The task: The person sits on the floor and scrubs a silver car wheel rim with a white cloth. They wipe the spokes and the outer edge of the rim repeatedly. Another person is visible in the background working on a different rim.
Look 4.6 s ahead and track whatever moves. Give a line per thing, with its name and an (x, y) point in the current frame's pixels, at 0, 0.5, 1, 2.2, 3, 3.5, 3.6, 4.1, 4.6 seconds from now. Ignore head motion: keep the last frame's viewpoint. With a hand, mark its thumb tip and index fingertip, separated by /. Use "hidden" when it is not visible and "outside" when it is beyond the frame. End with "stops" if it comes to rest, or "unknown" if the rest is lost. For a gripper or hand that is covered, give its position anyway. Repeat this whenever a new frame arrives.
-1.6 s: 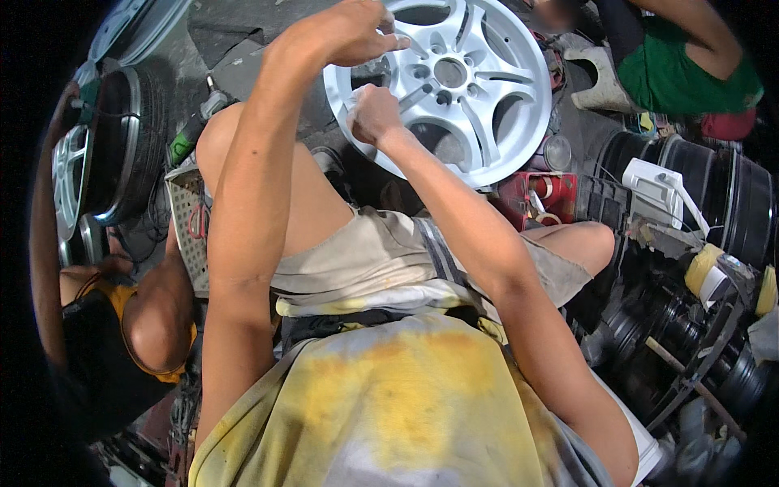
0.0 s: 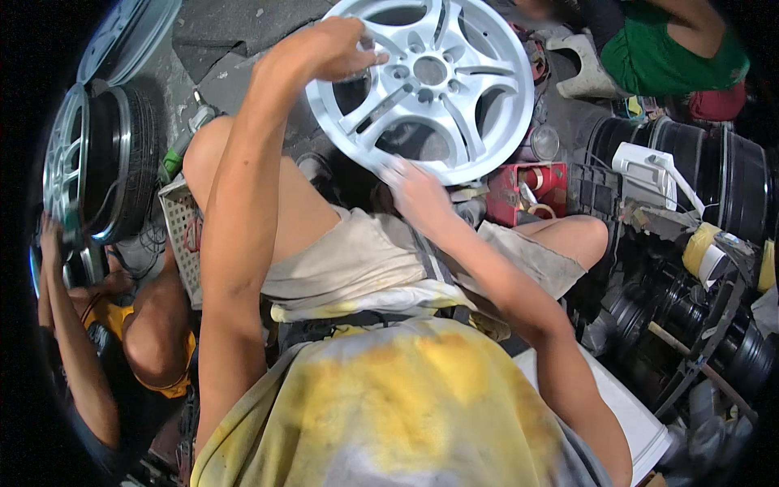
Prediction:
small white-grey scrubbing cloth: (389, 168) (427, 180) (330, 95) (469, 145) (478, 116) (443, 113) (444, 120) (465, 142) (468, 131)
left hand: (385, 51)/(364, 37) (369, 46)/(349, 34) (377, 56)/(356, 44) (404, 100)/(402, 93) (376, 30)/(354, 22) (368, 25)/(341, 21) (364, 28)/(338, 23) (358, 30)/(331, 23) (370, 36)/(338, 29)
right hand: (405, 183)/(389, 166) (433, 186)/(420, 176) (332, 100)/(331, 101) (456, 148)/(468, 143) (464, 119)/(480, 107) (429, 122)/(447, 118) (436, 124)/(454, 123) (452, 144)/(469, 136) (453, 137)/(473, 133)

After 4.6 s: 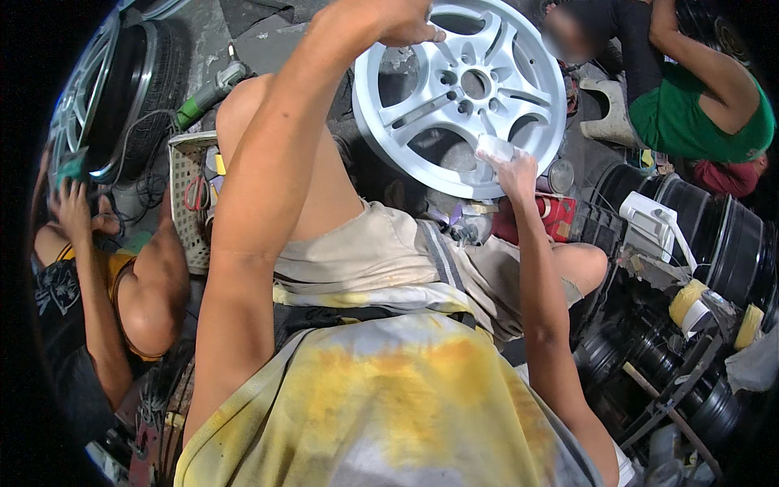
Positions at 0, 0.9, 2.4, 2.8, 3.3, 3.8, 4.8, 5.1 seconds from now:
small white-grey scrubbing cloth: (494, 150) (485, 149) (534, 123) (498, 201) (492, 170) (485, 179) stops
left hand: (440, 37)/(408, 21) (430, 39)/(405, 24) (434, 120)/(472, 74) (499, 138)/(519, 132) (401, 135)/(440, 79) (441, 53)/(423, 34) (459, 55)/(441, 29) (455, 57)/(432, 33)
right hand: (480, 153)/(498, 153) (476, 148)/(489, 135) (519, 120)/(533, 124) (490, 209)/(492, 190) (500, 185)/(494, 177) (486, 180)/(487, 181) (475, 180)/(487, 182) (480, 180)/(485, 181)

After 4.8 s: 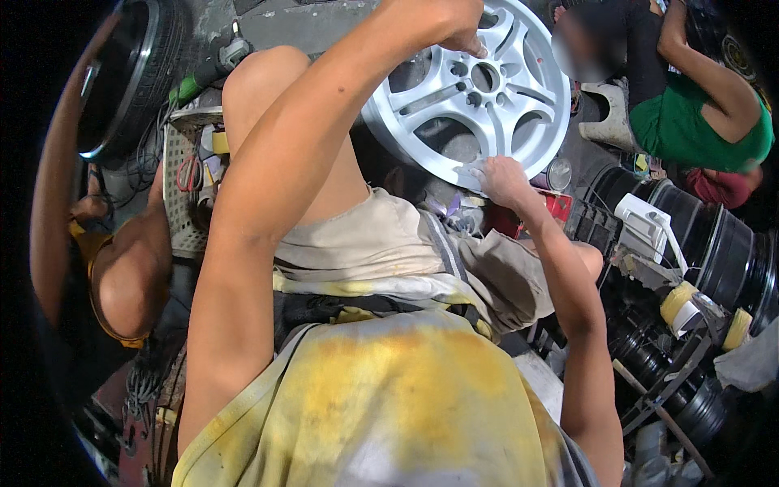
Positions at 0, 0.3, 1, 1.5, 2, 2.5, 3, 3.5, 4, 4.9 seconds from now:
small white-grey scrubbing cloth: (477, 173) (482, 175) (481, 166) (486, 168) (483, 174) (480, 174) (474, 170) (489, 169) (491, 164) (450, 143)
left hand: (475, 45)/(458, 18) (470, 47)/(447, 21) (468, 47)/(447, 24) (469, 49)/(450, 27) (464, 52)/(445, 29) (470, 51)/(450, 27) (471, 53)/(448, 27) (471, 49)/(457, 26) stops
right hand: (476, 170)/(487, 174) (481, 171)/(484, 172) (485, 168)/(489, 169) (496, 173)/(499, 174) (485, 172)/(493, 176) (486, 180)/(487, 180) (484, 174)/(487, 176) (495, 170)/(492, 165) (491, 165)/(488, 162) (452, 136)/(441, 134)

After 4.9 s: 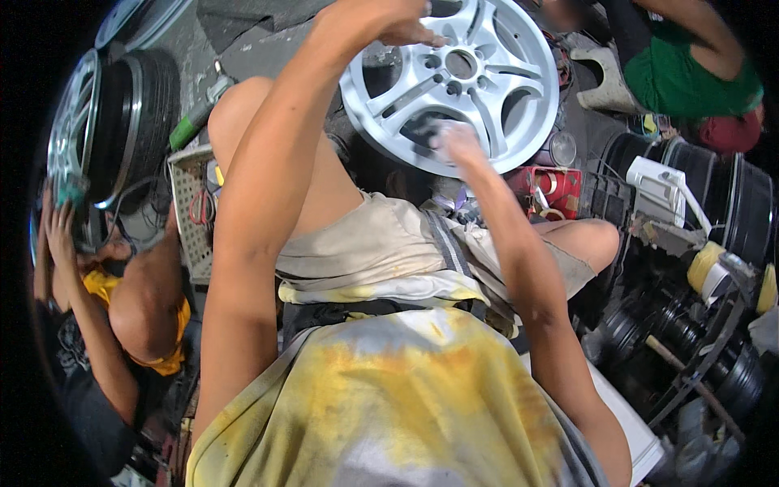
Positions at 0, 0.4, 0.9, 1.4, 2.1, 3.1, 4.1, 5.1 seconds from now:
small white-grey scrubbing cloth: (438, 138) (401, 138) (404, 143) (402, 141) (397, 143) (386, 135) (460, 126) (461, 106)
left hand: (434, 43)/(409, 21) (431, 41)/(398, 17) (429, 45)/(407, 11) (427, 45)/(410, 13) (433, 53)/(410, 22) (420, 51)/(408, 21) (411, 106)/(415, 67) (417, 111)/(448, 68)
right hand: (438, 130)/(428, 131) (398, 131)/(394, 136) (406, 135)/(399, 137) (407, 137)/(400, 139) (401, 137)/(394, 137) (391, 121)/(382, 129) (467, 112)/(466, 110) (467, 110)/(467, 109)

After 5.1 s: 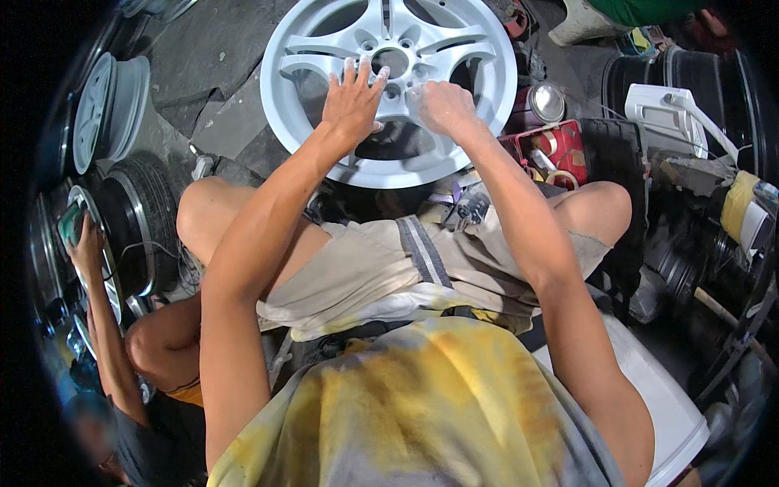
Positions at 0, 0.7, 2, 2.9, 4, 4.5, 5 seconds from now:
small white-grey scrubbing cloth: (416, 101) (455, 109) (505, 55) (413, 117) (429, 138) (431, 138) (399, 97)
left hand: (374, 123)/(385, 70) (384, 121)/(388, 77) (471, 64)/(472, 69) (393, 129)/(429, 113) (416, 145)/(430, 138) (414, 144)/(435, 134) (379, 112)/(414, 98)
right hand: (423, 103)/(425, 101) (448, 122)/(455, 121) (534, 60)/(523, 49) (517, 61)/(514, 57) (521, 74)/(522, 78) (520, 83)/(522, 87) (517, 88)/(520, 92)

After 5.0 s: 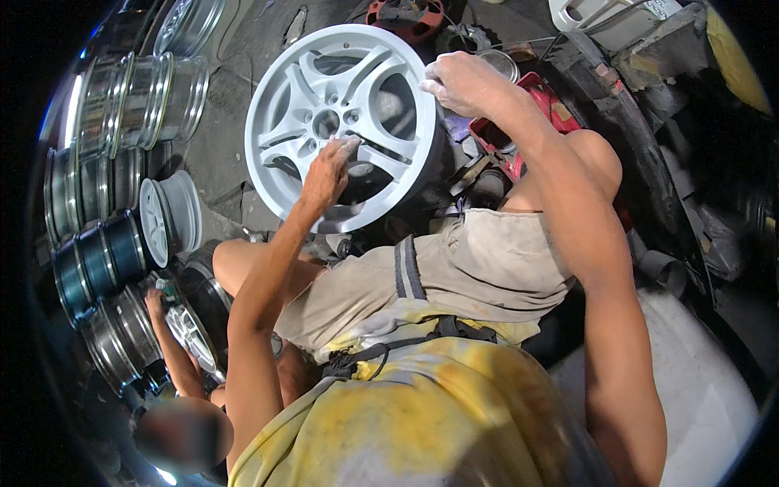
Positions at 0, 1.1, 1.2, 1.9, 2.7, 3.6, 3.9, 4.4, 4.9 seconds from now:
small white-grey scrubbing cloth: (349, 146) (404, 164) (403, 163) (396, 163) (368, 154) (372, 113) (372, 89) (412, 108) (417, 125)
left hand: (341, 165)/(360, 141) (398, 178)/(405, 169) (398, 177)/(404, 168) (382, 168)/(395, 156) (366, 163)/(378, 151) (368, 135)/(376, 128) (372, 95)/(377, 89) (370, 152)/(367, 148) (365, 150)/(368, 142)
right hand: (425, 84)/(439, 83) (429, 87)/(444, 87) (428, 87)/(443, 87) (435, 88)/(451, 89) (438, 91)/(452, 91) (424, 105)/(427, 90) (392, 115)/(383, 87) (415, 124)/(416, 111) (416, 131)/(412, 122)

